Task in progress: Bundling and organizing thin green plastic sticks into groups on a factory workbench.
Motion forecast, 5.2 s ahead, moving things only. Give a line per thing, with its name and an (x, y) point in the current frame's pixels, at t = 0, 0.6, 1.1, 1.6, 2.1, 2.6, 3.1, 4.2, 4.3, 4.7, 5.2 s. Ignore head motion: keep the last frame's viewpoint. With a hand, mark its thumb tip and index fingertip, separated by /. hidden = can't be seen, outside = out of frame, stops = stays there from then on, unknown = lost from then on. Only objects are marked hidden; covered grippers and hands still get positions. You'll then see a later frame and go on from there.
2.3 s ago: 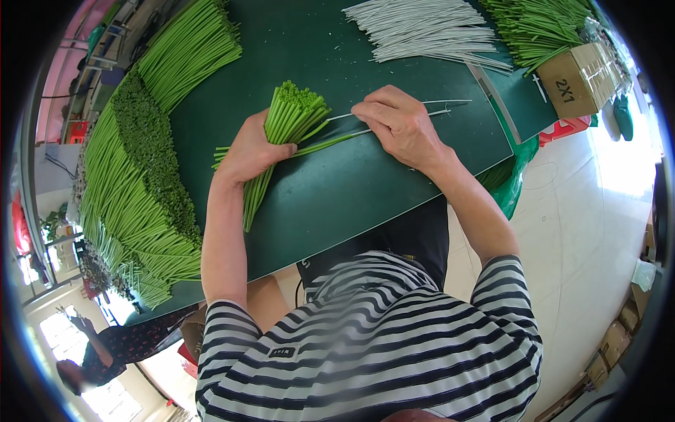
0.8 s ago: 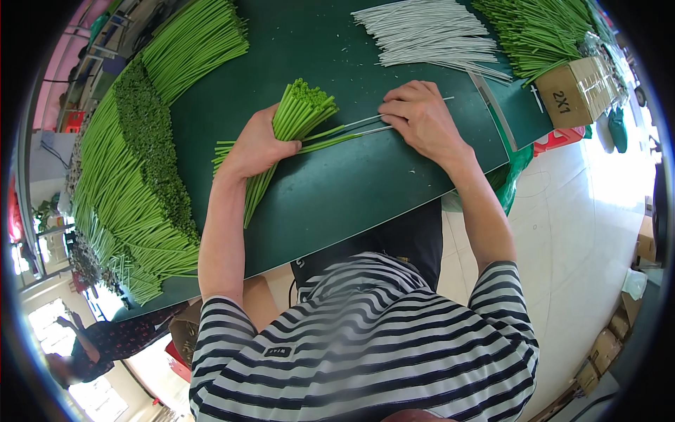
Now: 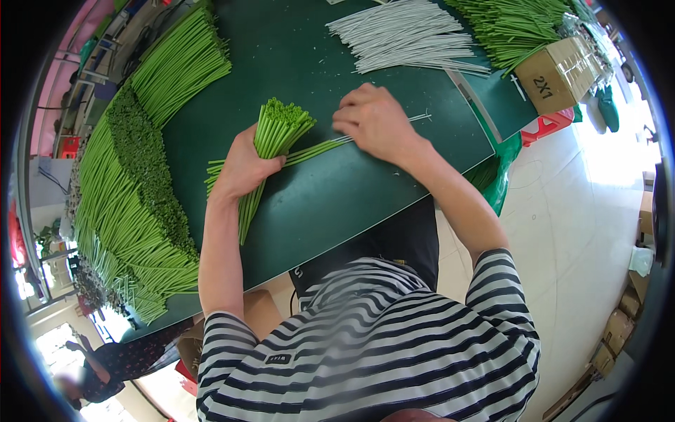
thin white wire: hidden (415, 61) (383, 107) (385, 111) (371, 97) (368, 114) (370, 120) (375, 131) (375, 131) (375, 131) hidden
thin white wire: hidden hidden hidden hidden hidden hidden hidden hidden hidden (406, 64) (377, 112)
right hand: (343, 119)/(341, 113) (385, 63)/(378, 58) (349, 117)/(344, 111) (351, 120)/(341, 114) (332, 128)/(322, 115) (340, 128)/(339, 124) (338, 134)/(337, 132) (394, 65)/(385, 58) (396, 64)/(386, 57) (381, 71)/(374, 64) (346, 119)/(341, 114)

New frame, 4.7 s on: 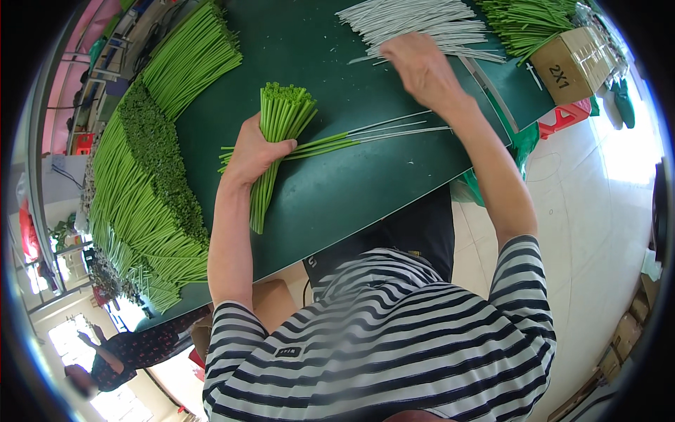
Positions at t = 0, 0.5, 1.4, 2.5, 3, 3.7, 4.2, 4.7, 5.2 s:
thin white wire: (420, 52) (391, 100) (399, 83) (387, 122) (390, 147) hidden hidden hidden hidden
thin white wire: hidden hidden hidden hidden (438, 52) (399, 95) (396, 95) (380, 90) (381, 103)
right hand: (394, 58)/(387, 51) (360, 106)/(354, 102) (360, 106)/(354, 103) (353, 141)/(351, 138) (399, 55)/(397, 53) (358, 103)/(349, 96) (356, 111)/(346, 106) (359, 106)/(353, 93) (339, 124)/(335, 119)

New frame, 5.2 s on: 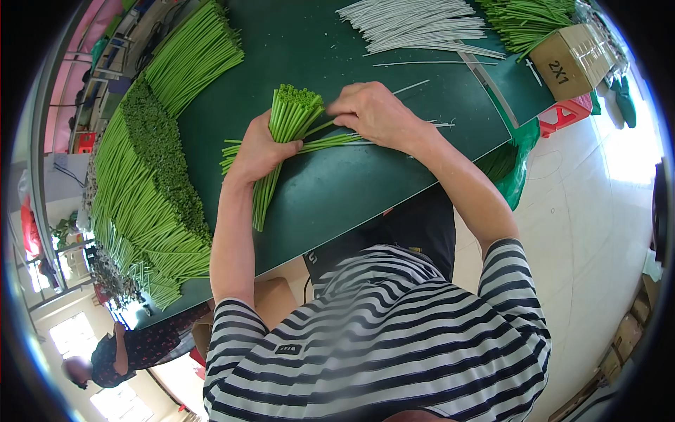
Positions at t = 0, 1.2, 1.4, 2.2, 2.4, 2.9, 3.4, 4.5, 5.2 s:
thin white wire: (380, 99) (389, 115) (389, 115) hidden hidden hidden hidden hidden hidden
thin white wire: hidden hidden (432, 53) (393, 81) (393, 81) (397, 78) (376, 81) (388, 118) (388, 118)
thin white wire: hidden hidden hidden (444, 90) (444, 90) (444, 90) (444, 90) (437, 87) (399, 96)
right hand: (338, 120)/(334, 115) (394, 57)/(391, 54) (393, 59)/(387, 55) (347, 95)/(345, 91) (349, 98)/(346, 93) (354, 100)/(348, 94) (363, 102)/(351, 86) (401, 73)/(398, 69) (359, 103)/(349, 95)

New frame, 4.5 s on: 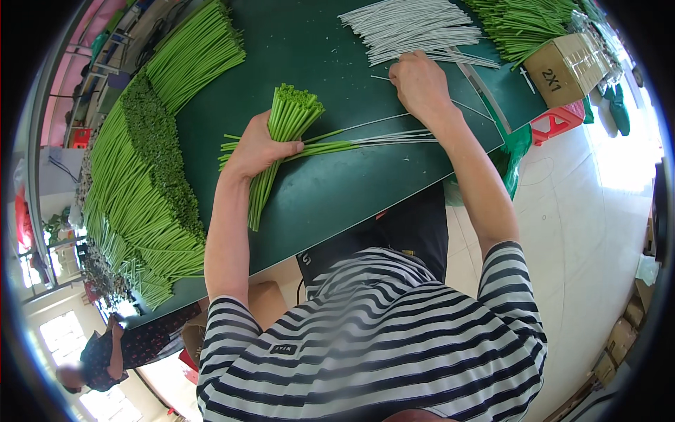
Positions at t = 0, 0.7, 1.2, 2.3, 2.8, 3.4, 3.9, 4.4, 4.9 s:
thin white wire: (432, 93) (396, 99) (398, 99) (394, 101) (390, 84) (372, 100) (383, 119) (383, 119) hidden
thin white wire: hidden hidden hidden hidden hidden hidden hidden (430, 55) (397, 95)
right hand: (398, 79)/(395, 75) (357, 106)/(348, 98) (358, 110)/(348, 103) (355, 109)/(347, 105) (341, 117)/(334, 104) (339, 126)/(338, 116) (381, 79)/(376, 72) (397, 55)/(391, 51) (363, 101)/(360, 94)

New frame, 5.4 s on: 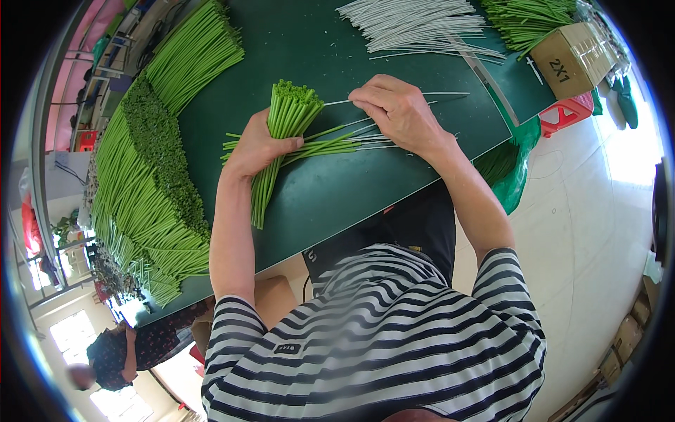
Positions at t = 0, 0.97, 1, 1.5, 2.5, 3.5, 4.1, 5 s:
thin white wire: (397, 95) (404, 88) (403, 88) (392, 93) (389, 112) hidden hidden hidden
thin white wire: hidden hidden hidden hidden (433, 60) (409, 104) (389, 97) (389, 113)
right hand: (360, 103)/(356, 97) (359, 109)/(355, 105) (356, 111)/(351, 106) (364, 108)/(361, 104) (396, 55)/(395, 54) (354, 118)/(348, 111) (346, 119)/(343, 113) (405, 45)/(400, 42)

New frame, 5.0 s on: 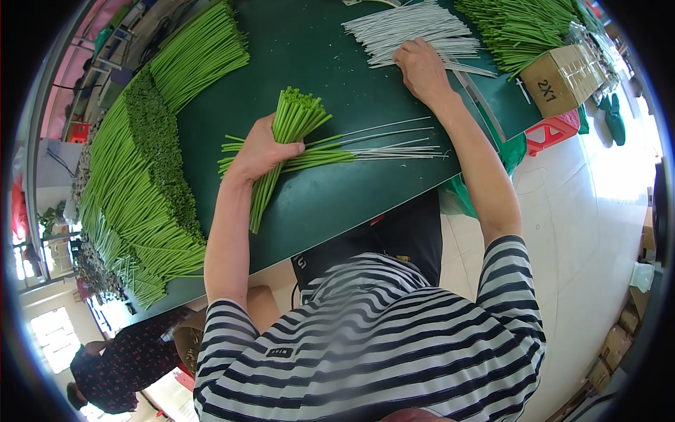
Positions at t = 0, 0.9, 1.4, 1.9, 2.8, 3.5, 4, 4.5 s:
thin white wire: hidden (432, 68) (400, 94) (398, 110) (385, 115) (386, 124) stops
right hand: (403, 63)/(398, 60) (401, 66)/(398, 64) (375, 95)/(370, 89) (367, 116)/(363, 110) (350, 128)/(349, 126) (406, 69)/(404, 67) (405, 68)/(405, 65) (401, 67)/(396, 63)

